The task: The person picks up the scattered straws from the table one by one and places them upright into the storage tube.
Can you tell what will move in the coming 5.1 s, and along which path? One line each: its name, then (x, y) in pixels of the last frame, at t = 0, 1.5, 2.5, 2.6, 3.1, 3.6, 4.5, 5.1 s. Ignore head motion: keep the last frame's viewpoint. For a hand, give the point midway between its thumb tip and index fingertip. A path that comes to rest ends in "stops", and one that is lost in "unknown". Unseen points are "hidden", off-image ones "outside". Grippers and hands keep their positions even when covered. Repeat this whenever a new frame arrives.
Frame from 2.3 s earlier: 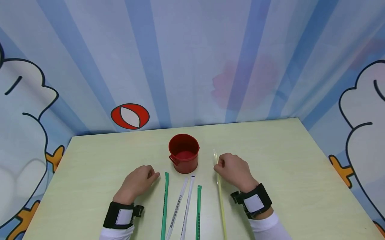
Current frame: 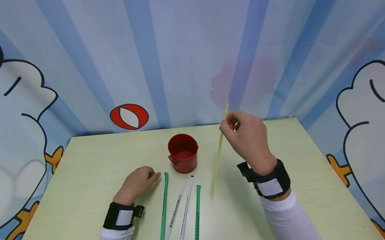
yellow straw: (220, 148) (216, 115) (202, 132) (201, 133) (201, 136) (203, 137) (201, 134) (201, 134)
right hand: (224, 124) (226, 104) (206, 123) (206, 125) (205, 128) (207, 128) (212, 155) (211, 167)

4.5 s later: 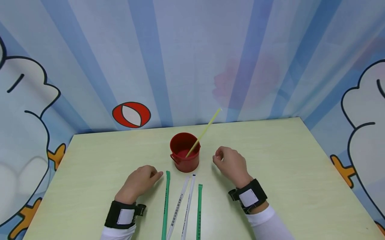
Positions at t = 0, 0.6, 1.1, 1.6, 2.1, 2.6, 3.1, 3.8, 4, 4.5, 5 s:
green wrapped straw: (166, 207) (166, 207) (166, 207) (166, 206) (161, 207) (161, 204) (161, 200) (160, 196) (160, 191) (159, 180) (156, 167)
left hand: (163, 172) (163, 172) (168, 181) (170, 183) (166, 183) (165, 180) (163, 175) (162, 169) (161, 166) (158, 158) (153, 148)
right hand: (214, 155) (213, 167) stops

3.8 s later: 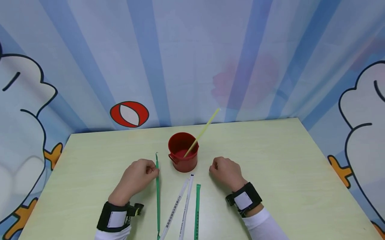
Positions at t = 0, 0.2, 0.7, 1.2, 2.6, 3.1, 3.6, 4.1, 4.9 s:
green wrapped straw: (158, 196) (158, 191) (157, 180) (154, 167) (145, 131) (154, 131) (163, 139) (167, 142) (169, 146)
left hand: (160, 169) (159, 166) (156, 158) (151, 148) (137, 125) (150, 126) (161, 133) (166, 140) (169, 146)

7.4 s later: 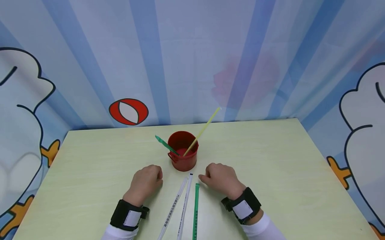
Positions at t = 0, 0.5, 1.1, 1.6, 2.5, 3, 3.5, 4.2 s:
green wrapped straw: (196, 215) (195, 216) (200, 214) (200, 213) (207, 203) (209, 198) (208, 196) (209, 177)
right hand: (204, 175) (196, 192) (197, 190) (198, 188) (207, 174) (209, 169) (208, 166) (212, 150)

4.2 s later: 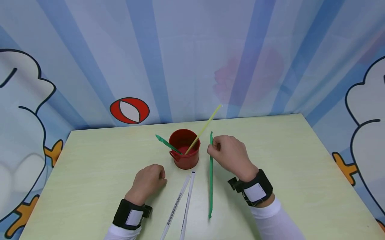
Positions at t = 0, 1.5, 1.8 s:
green wrapped straw: (211, 175) (209, 128) hidden
right hand: (214, 149) (216, 113) unknown

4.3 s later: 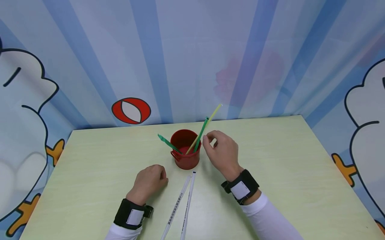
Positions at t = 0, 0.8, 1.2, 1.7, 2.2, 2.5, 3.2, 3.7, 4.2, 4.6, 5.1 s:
white wrapped straw with printed text: (176, 206) (176, 206) (176, 206) (176, 206) (176, 206) (176, 206) (173, 207) (167, 207) (159, 204) (157, 198) (155, 188)
left hand: (167, 176) (167, 176) (167, 175) (169, 176) (179, 184) (182, 189) (180, 187) (175, 186) (167, 180) (161, 174) (157, 165)
right hand: (204, 136) (209, 157) (210, 163) (210, 167) stops

